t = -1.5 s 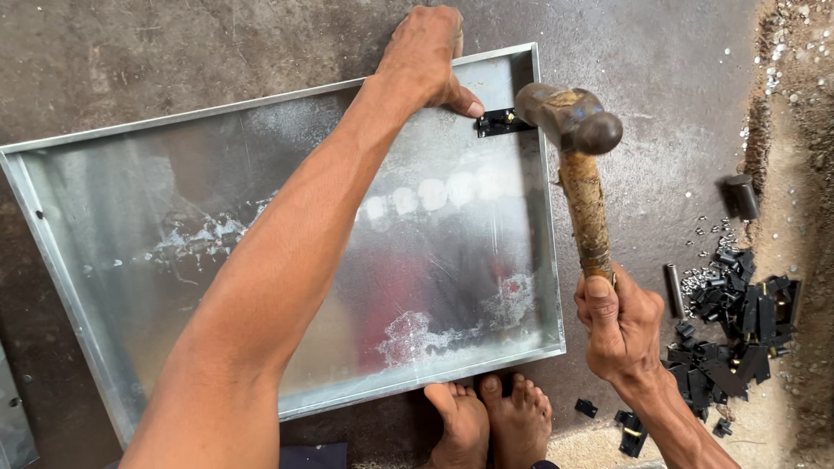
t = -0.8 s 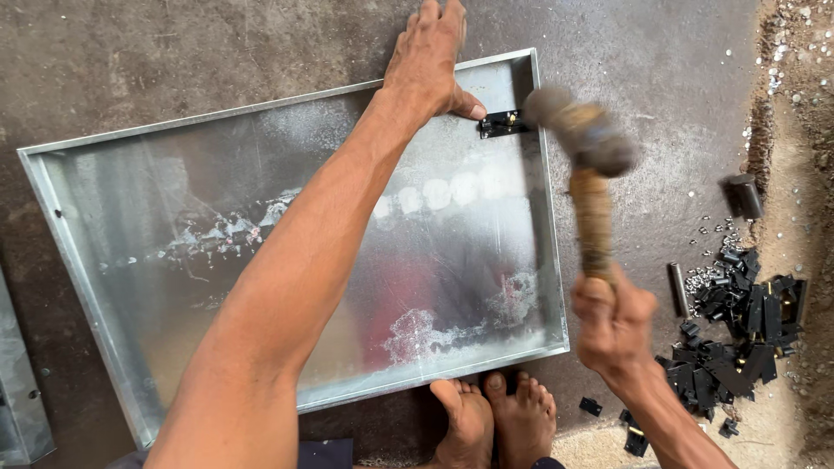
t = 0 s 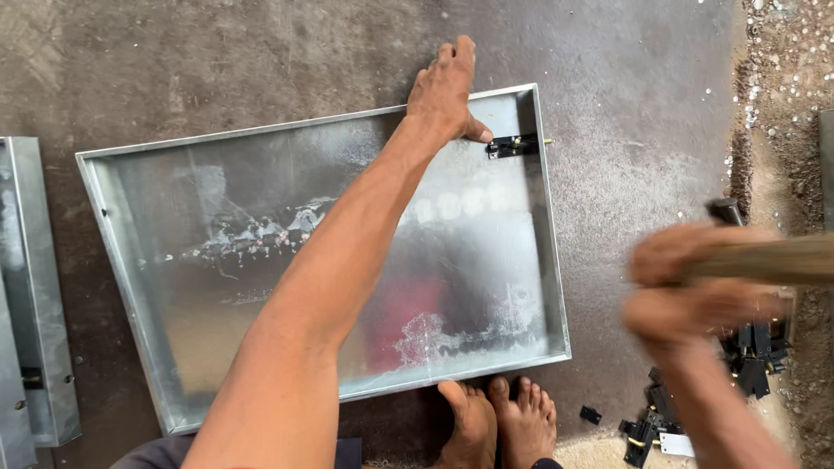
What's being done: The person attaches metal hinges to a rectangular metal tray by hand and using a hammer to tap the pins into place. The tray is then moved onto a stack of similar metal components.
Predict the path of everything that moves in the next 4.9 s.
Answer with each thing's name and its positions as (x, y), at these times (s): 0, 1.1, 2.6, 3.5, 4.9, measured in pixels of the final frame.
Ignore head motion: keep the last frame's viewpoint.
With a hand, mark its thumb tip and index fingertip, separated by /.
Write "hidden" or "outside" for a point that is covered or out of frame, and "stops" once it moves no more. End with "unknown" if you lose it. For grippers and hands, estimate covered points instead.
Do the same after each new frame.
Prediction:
galvanized metal tray with white stains: (339, 258) (315, 299) (176, 203) (246, 197) (246, 197)
wooden-handled ball-peen hammer: (769, 261) (553, 288) stops
black hinge with brass pin: hidden hidden (732, 336) (362, 254) (424, 273)
left hand: (487, 140)/(466, 58) (310, 367)/(326, 369) (393, 319)/(374, 302) (348, 259)/(368, 232) (412, 275)/(411, 255)
right hand: (726, 285)/(659, 277) (434, 434)/(438, 398) (708, 334)/(726, 312) (644, 271)/(649, 272) (461, 262)/(463, 239)

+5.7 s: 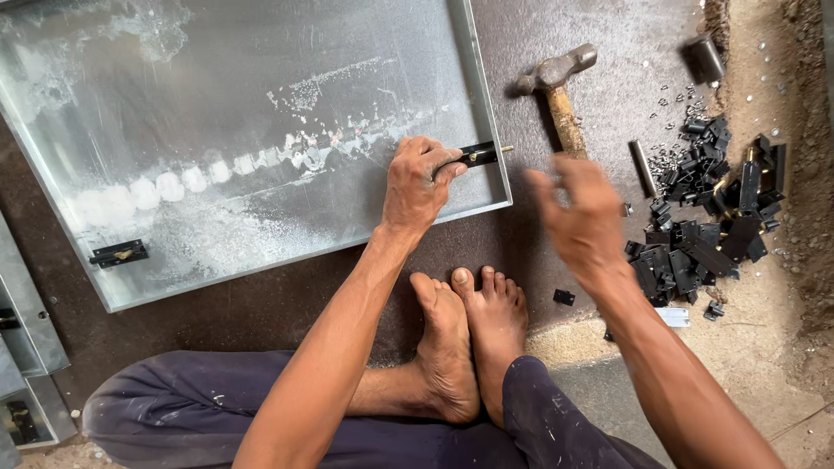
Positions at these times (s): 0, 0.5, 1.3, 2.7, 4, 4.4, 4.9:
wooden-handled ball-peen hammer: (568, 137) (585, 160) (562, 199) (560, 184) (610, 245) (599, 237) (590, 213)
thin steel rod punch: (642, 169) (642, 169) (642, 169) (477, 125) (660, 313) stops
thick steel cylinder: (704, 60) (704, 60) (704, 60) (704, 60) (499, 99) (489, 143) (485, 162)
left hand: (467, 169)/(461, 154) (473, 171)/(456, 156) (465, 163)/(460, 154) (469, 133)/(480, 118) (496, 115)/(494, 96) (486, 133)/(499, 110) (483, 129)/(493, 108)
right hand: (530, 178)/(550, 168) (592, 230)/(593, 238) (571, 258)/(570, 276) (587, 241)/(600, 277) (618, 299)/(607, 329) (609, 293)/(596, 322) (599, 277)/(586, 292)

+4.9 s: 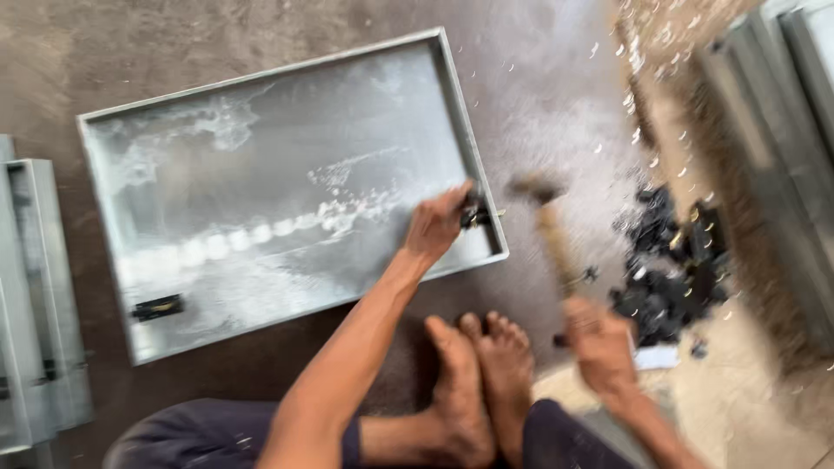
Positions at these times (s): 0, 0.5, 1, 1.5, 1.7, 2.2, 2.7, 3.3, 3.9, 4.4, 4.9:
galvanized metal tray with white stains: (289, 195) (289, 195) (289, 195) (289, 195) (289, 195) (299, 187) (296, 192) (291, 167) (299, 169) (291, 164) (291, 164)
wooden-handled ball-peen hammer: (555, 248) (566, 272) (601, 338) (601, 338) (601, 338) (601, 338) (601, 338) (601, 338) (602, 321) (525, 241) (527, 240)
black hinge with brass pin: (476, 218) (476, 218) (476, 218) (476, 218) (476, 218) (482, 187) (477, 194) (496, 85) (465, 168) stops
thick steel cylinder: (468, 198) (467, 178) (535, 292) stops
left hand: (463, 194)/(469, 178) (472, 198)/(481, 184) (488, 267)/(461, 213) (484, 266)/(455, 211) (466, 261)/(440, 236) (470, 211)/(457, 188) (464, 206)/(460, 198) (442, 175)/(425, 174) (449, 247)/(439, 236) (447, 249)/(439, 244) (449, 251)/(440, 243)
right hand: (573, 303)/(566, 323) (579, 327)/(576, 335) (628, 246)/(637, 233) (622, 213)/(627, 210) (631, 228)/(633, 224) (610, 227)/(616, 223) (626, 235)/(627, 235) (463, 185)/(468, 176) (608, 361)/(627, 354) (545, 288)/(544, 304) (545, 285)/(548, 313)

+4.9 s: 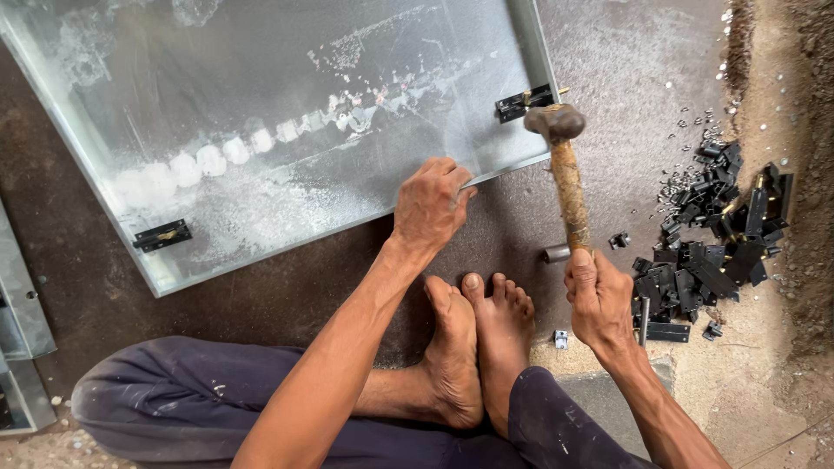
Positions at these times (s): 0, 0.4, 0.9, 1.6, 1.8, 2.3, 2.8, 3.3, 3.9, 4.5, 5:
wooden-handled ball-peen hammer: (571, 198) (554, 198) (550, 200) (585, 190) (556, 192) (717, 144) (762, 173) (609, 192) (594, 188) (658, 184) (554, 189)
left hand: (473, 193)/(464, 182) (476, 195)/(467, 189) (500, 93)/(483, 86) (473, 91)/(475, 85) (479, 98)/(480, 89) (475, 97)/(482, 90) (482, 97)/(486, 89) (488, 92)/(490, 83) (487, 82)/(490, 71) (486, 79)/(490, 71) (495, 80)/(492, 64)
right hand: (580, 256)/(573, 283) (573, 250)/(569, 281) (581, 253)/(570, 280) (591, 259)/(576, 284) (574, 246)/(568, 277) (666, 251)/(622, 269) (681, 247)/(628, 260) (603, 231)/(591, 266) (609, 261)/(587, 295) (615, 234)/(597, 254) (585, 233)/(573, 257)

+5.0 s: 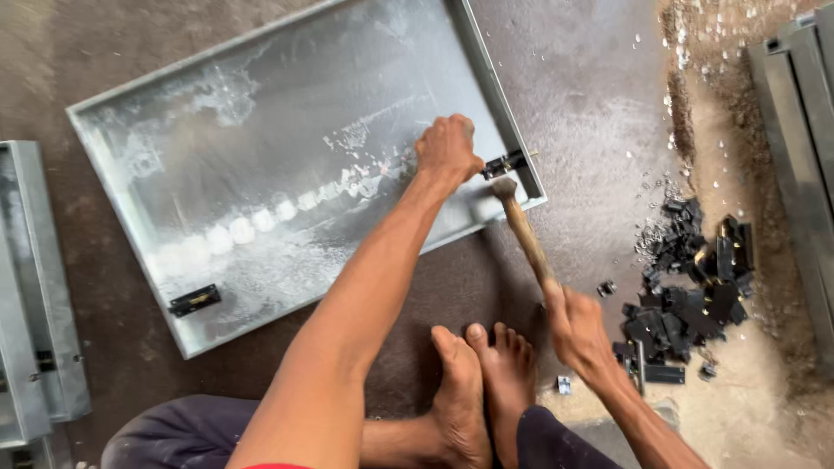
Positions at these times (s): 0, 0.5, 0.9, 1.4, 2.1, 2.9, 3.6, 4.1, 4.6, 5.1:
galvanized metal tray with white stains: (310, 156) (310, 156) (310, 156) (310, 156) (310, 156) (275, 199) (263, 216) stops
wooden-handled ball-peen hammer: (530, 248) (581, 250) (610, 245) (622, 244) (534, 251) (594, 300) (525, 259) (494, 264) (527, 250) (606, 292)
black hinge with brass pin: (504, 164) (504, 164) (504, 164) (504, 164) (504, 164) (449, 251) stops
left hand: (471, 162)/(467, 150) (470, 162)/(461, 153) (468, 161)/(463, 152) (463, 164)/(459, 154) (458, 163)/(455, 156) (455, 258)/(422, 256) (457, 317)/(415, 308) (450, 312)/(418, 303) (461, 298)/(411, 295) (438, 257)/(418, 267)
right hand: (561, 284)/(556, 307) (566, 277)/(567, 303) (578, 270)/(568, 295) (603, 303)/(583, 319) (553, 292)/(557, 325) (603, 343)/(600, 363) (574, 296)/(570, 295) (539, 275)/(532, 286) (565, 283)/(554, 278) (629, 344)/(618, 335)

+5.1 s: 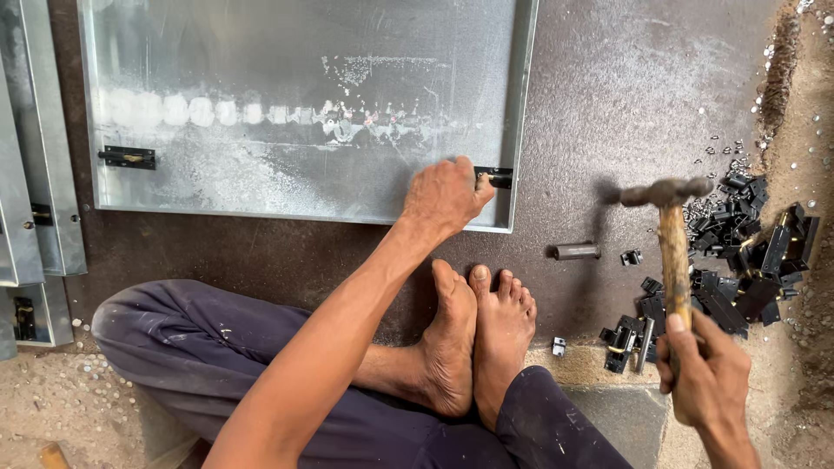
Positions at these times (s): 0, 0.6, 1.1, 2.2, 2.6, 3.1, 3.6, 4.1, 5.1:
galvanized metal tray with white stains: (306, 85) (306, 85) (306, 85) outside hidden outside outside hidden hidden
wooden-handled ball-peen hammer: (674, 261) (667, 273) (657, 269) outside stops
shiny plain metal tray: hidden hidden hidden hidden hidden hidden hidden outside (614, 220)
left hand: (486, 180)/(461, 187) (480, 182)/(456, 183) (497, 150)/(456, 176) unknown
right hand: (675, 323)/(664, 311) (662, 328)/(656, 317) (646, 324)/(641, 315) (535, 177)/(589, 106) unknown

